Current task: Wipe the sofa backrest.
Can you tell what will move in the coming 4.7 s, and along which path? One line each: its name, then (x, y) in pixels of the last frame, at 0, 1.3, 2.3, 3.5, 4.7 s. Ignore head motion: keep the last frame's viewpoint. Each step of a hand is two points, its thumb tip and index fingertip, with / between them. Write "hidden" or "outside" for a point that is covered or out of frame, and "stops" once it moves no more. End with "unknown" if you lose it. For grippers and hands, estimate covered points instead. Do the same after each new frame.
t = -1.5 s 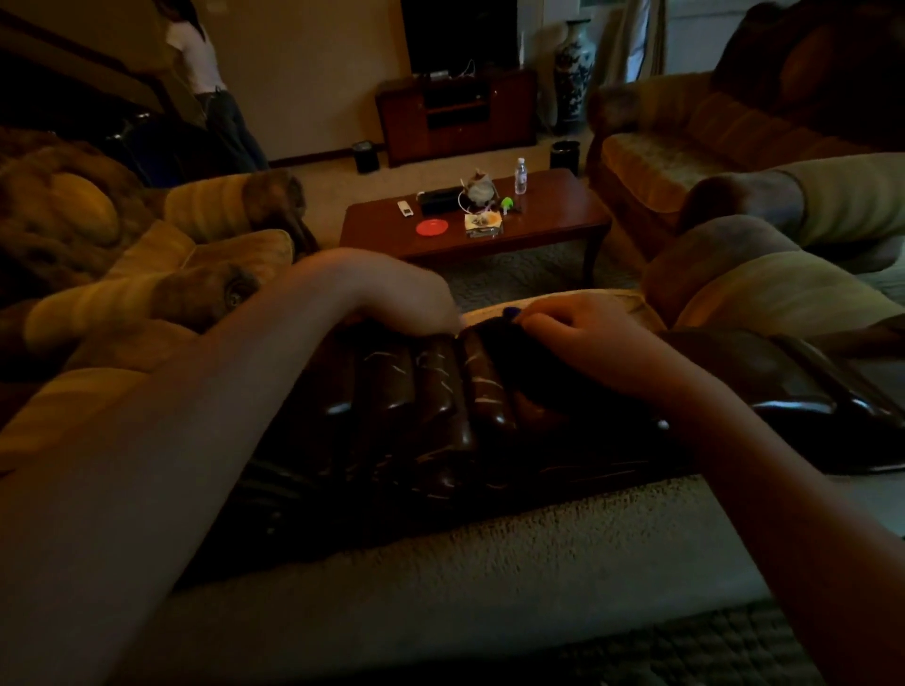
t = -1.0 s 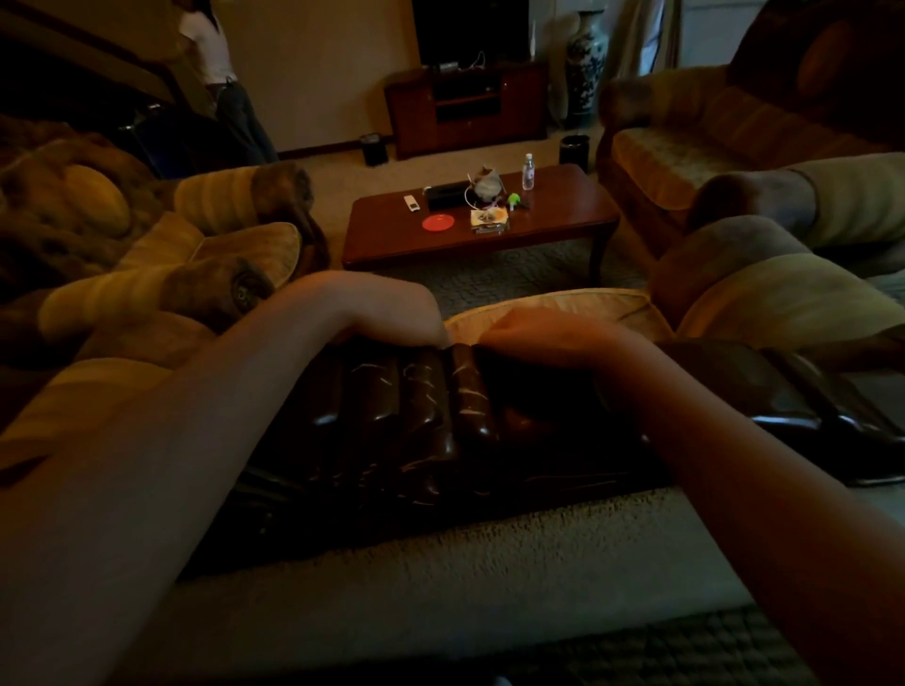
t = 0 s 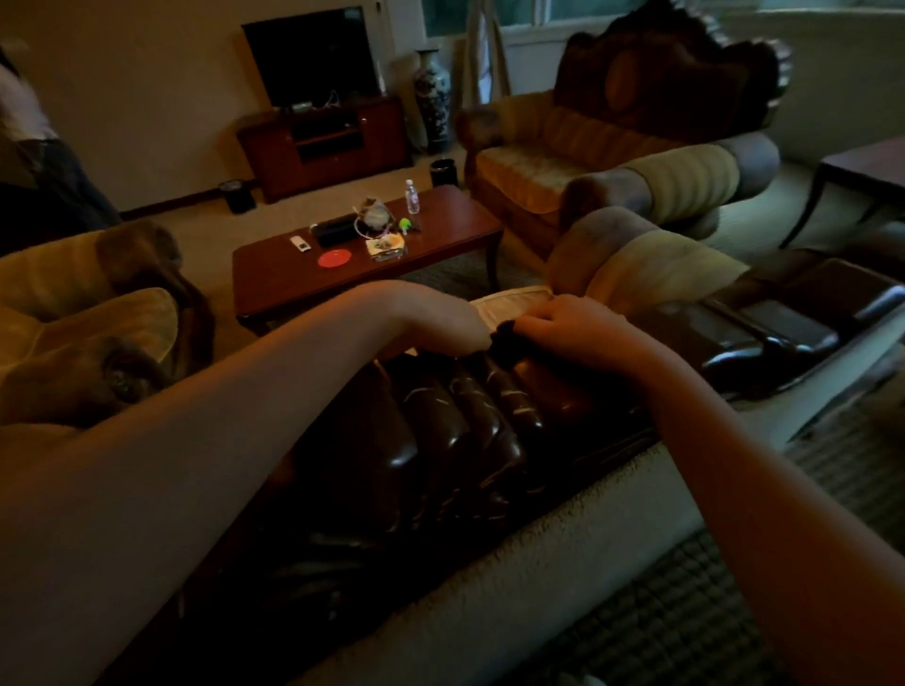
dark blue cleaning cloth: (509, 339) (609, 343) (647, 368) (656, 459) (478, 339)
left hand: (478, 348)/(479, 358) (544, 343)/(591, 340) (559, 356)/(596, 333) (563, 364)/(604, 343) (471, 318)/(469, 300)
right hand: (506, 320)/(523, 352) (647, 323)/(666, 298) (625, 414)/(642, 364) (622, 453)/(606, 441) (447, 296)/(444, 310)

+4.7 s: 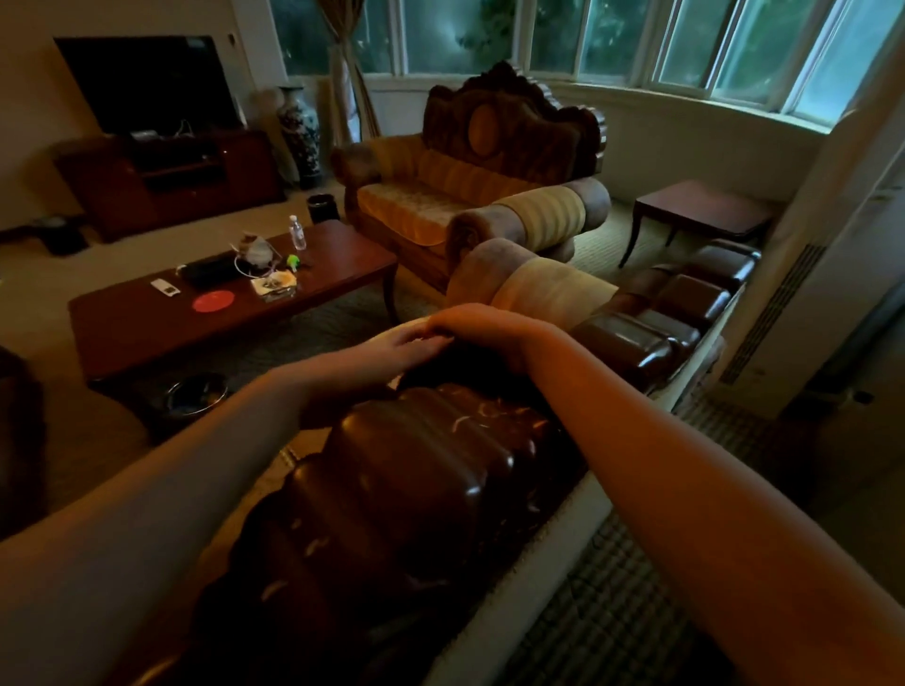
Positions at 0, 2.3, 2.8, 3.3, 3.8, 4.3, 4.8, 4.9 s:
dark blue cleaning cloth: (460, 368) hidden (475, 349) (431, 371) (442, 347) (484, 369) (456, 379) (479, 368)
right hand: (428, 330)/(420, 344) (499, 281)/(507, 295) (497, 316)/(480, 295) (397, 291)/(405, 335) (404, 340)/(408, 329) (496, 344)/(484, 352) (434, 363)/(428, 334) (466, 347)/(459, 350)

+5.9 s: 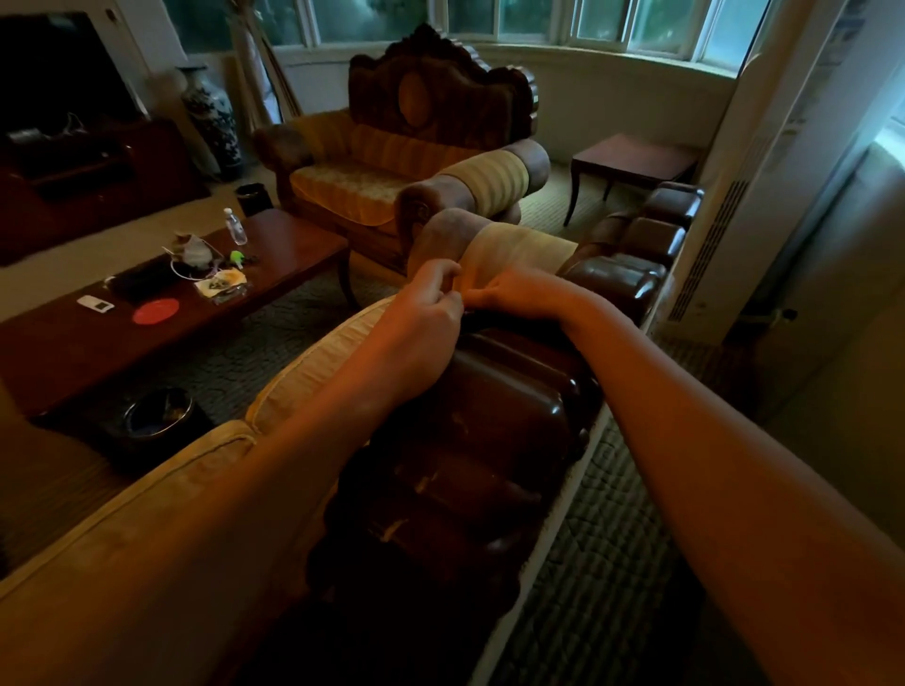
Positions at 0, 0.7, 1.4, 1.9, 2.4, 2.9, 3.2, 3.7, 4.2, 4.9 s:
dark blue cleaning cloth: (509, 325) (505, 329) (502, 349) (496, 324) (561, 345) (541, 319) (603, 465) (570, 499) (597, 422) (576, 493)
left hand: (455, 277)/(471, 253) (444, 278)/(457, 263) (428, 275)/(441, 258) (428, 271)/(442, 259) (445, 267)/(460, 260) (473, 278)/(474, 294) (585, 308)/(564, 332) (578, 317)/(558, 345) (581, 317)/(559, 350) (580, 303)/(564, 322)
right hand: (450, 300)/(474, 314) (450, 294)/(447, 308) (515, 338)/(483, 318) (477, 293)/(496, 322) (574, 319)/(553, 308) (538, 300)/(526, 290) (586, 468)/(607, 426) (564, 475)/(565, 461) (605, 396)/(611, 388) (568, 475)/(572, 466)

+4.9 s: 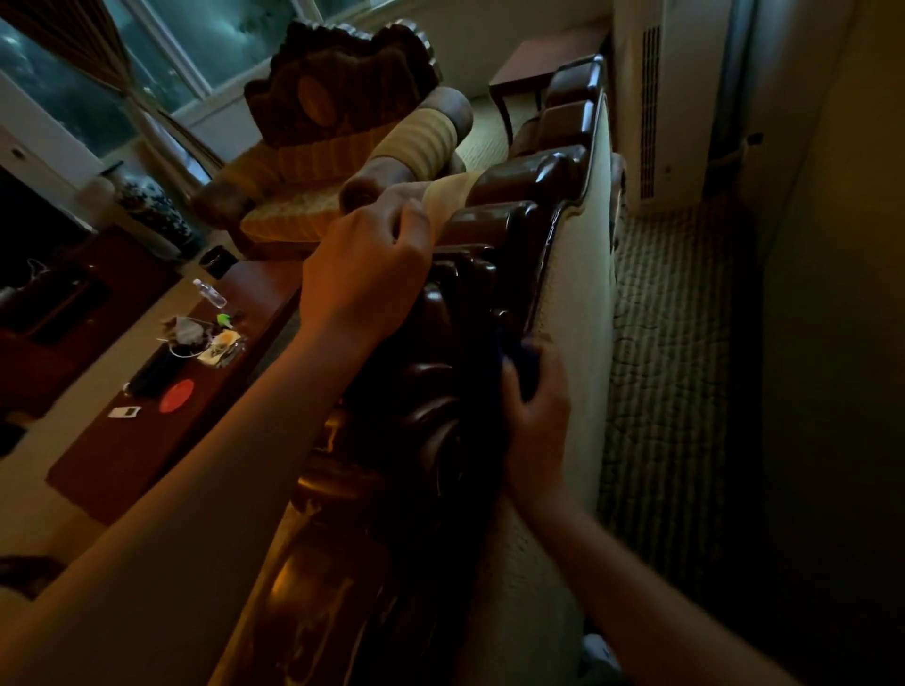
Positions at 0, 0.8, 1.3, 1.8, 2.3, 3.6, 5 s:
dark blue cleaning cloth: (515, 365) (516, 406) (527, 392) (514, 320) (487, 283) (475, 447) (351, 313)
left hand: (415, 195)/(431, 222) (395, 199)/(416, 236) (392, 199)/(412, 229) (391, 197)/(409, 226) (370, 194)/(396, 227) (346, 196)/(370, 218) (206, 440)/(228, 424)
right hand: (498, 352)/(505, 345) (506, 396)/(506, 395) (504, 381)/(521, 369) (470, 302)/(480, 303) (460, 259)/(464, 261) (443, 423)/(451, 419) (294, 255)/(333, 228)

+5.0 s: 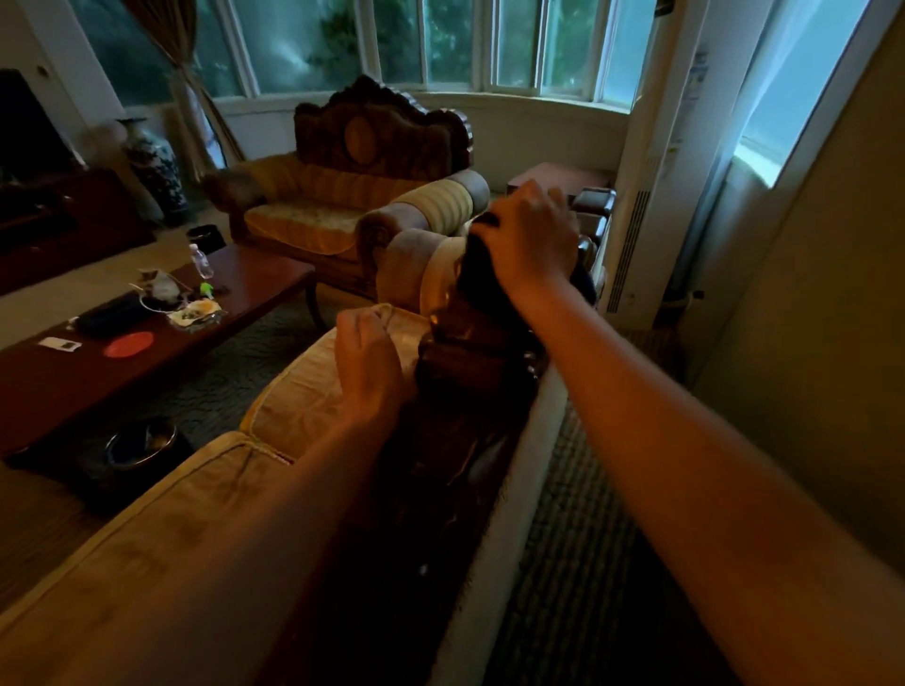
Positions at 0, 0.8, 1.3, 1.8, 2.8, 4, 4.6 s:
dark blue cleaning cloth: (488, 269) (450, 369) (494, 367) (476, 311) (519, 412) (428, 320) (421, 344)
left hand: (367, 316)/(381, 312) (361, 315)/(375, 319) (322, 349)/(343, 350) (400, 310)/(412, 324) (473, 341)/(454, 295) (417, 322)/(427, 300) (432, 335)/(449, 336)
right hand: (478, 219)/(498, 214) (440, 367)/(461, 346) (419, 377)/(422, 355) (454, 254)/(474, 239) (507, 384)/(511, 390) (449, 233)/(468, 244) (451, 228)/(470, 255)

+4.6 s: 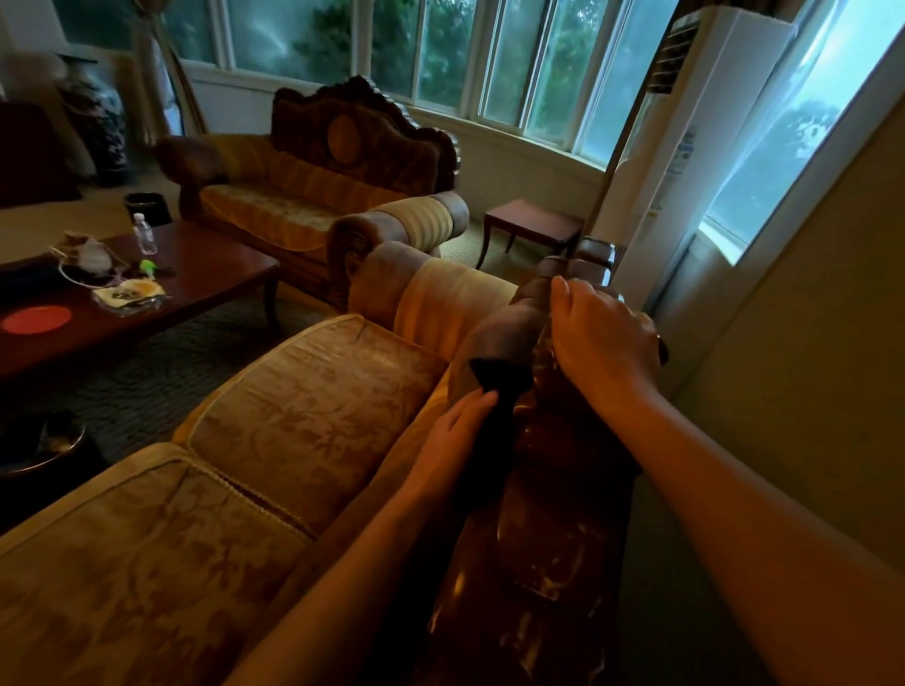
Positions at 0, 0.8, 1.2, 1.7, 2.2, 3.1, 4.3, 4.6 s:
dark blue cleaning cloth: (495, 403) (486, 448) (496, 456) (446, 509) (518, 516) (476, 588) (519, 464) (643, 617)
left hand: (518, 397)/(524, 395) (492, 454)/(514, 468) (503, 451)/(518, 445) (458, 517)/(462, 545) (529, 531)/(532, 478) (456, 466)/(494, 487) (458, 456)/(497, 486) (587, 515)/(524, 431)
right hand: (560, 278)/(560, 307) (563, 274)/(566, 298) (561, 285)/(560, 306) (556, 276)/(555, 304) (568, 382)/(530, 380) (480, 662)/(470, 608) (547, 479)/(528, 444) (618, 654)/(644, 606)

